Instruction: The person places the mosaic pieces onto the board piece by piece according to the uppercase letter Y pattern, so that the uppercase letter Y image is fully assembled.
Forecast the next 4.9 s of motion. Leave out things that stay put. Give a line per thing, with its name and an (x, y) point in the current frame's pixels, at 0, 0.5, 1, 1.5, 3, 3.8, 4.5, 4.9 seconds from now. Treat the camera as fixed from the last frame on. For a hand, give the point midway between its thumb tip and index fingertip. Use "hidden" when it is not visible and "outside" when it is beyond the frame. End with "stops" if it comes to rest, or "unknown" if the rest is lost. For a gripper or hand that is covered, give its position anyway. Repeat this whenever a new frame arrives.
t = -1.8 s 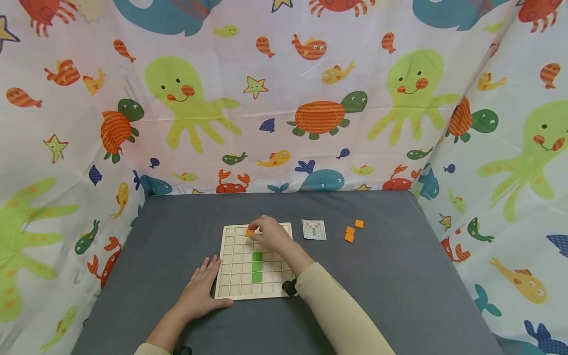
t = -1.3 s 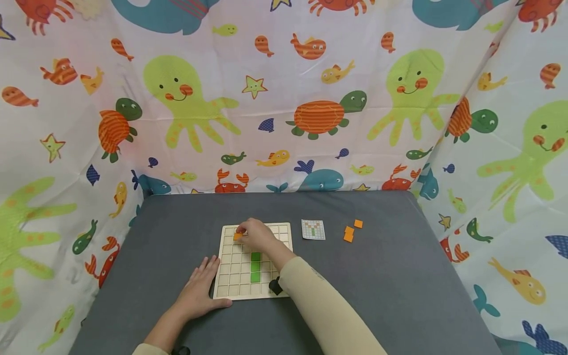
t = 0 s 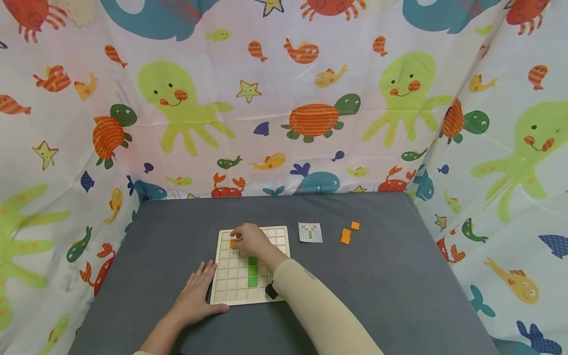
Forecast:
orange square tile: (345, 240) (345, 240) (345, 240) (345, 240) (345, 240) (344, 239) (338, 238) (327, 231)
right hand: (234, 240) (237, 237) (252, 237) (276, 235) (347, 232) (346, 239) (340, 237) (328, 232)

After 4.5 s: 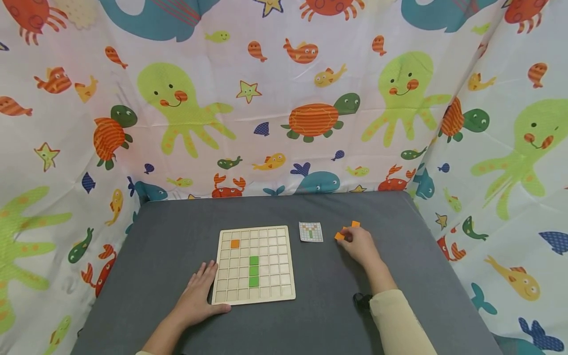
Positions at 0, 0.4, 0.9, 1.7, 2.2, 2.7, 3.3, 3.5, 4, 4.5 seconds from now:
orange square tile: (339, 237) (328, 230) (311, 229) (288, 232) (277, 234) (263, 239) (249, 244) (246, 247) (243, 251) (243, 251)
right hand: (341, 236) (328, 231) (311, 230) (289, 232) (277, 235) (264, 239) (251, 245) (247, 248) stops

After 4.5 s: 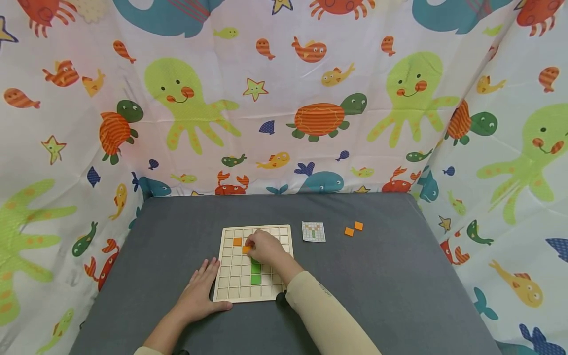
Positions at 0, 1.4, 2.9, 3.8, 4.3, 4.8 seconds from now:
orange square tile: (349, 231) (349, 231) (349, 231) (348, 232) (347, 233) (336, 228)
right hand: (249, 249) (279, 233) (340, 231) (349, 233) (348, 233) (336, 228)

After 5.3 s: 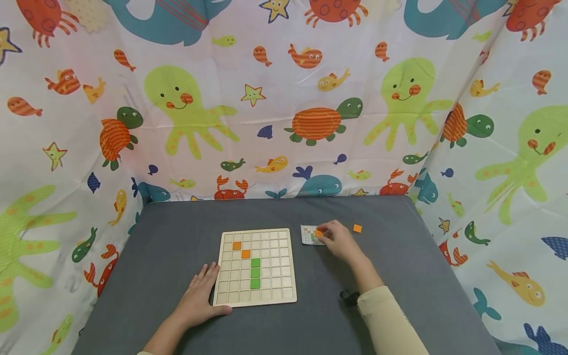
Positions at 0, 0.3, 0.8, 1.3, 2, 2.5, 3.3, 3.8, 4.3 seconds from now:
orange square tile: (319, 234) (308, 235) (289, 241) (273, 245) (265, 251) stops
right hand: (319, 233) (308, 235) (290, 240) (274, 244) (267, 250) (266, 250) (292, 235) (316, 233) (332, 231)

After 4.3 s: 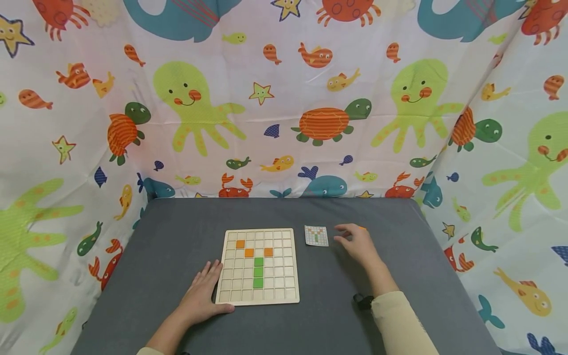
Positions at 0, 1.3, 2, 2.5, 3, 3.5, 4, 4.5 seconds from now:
orange square tile: hidden (362, 231) (360, 231) (351, 229) (337, 226) (319, 227) (298, 229) (282, 235)
right hand: (337, 232) (362, 230) (360, 231) (351, 229) (338, 225) (319, 226) (298, 229) (282, 235)

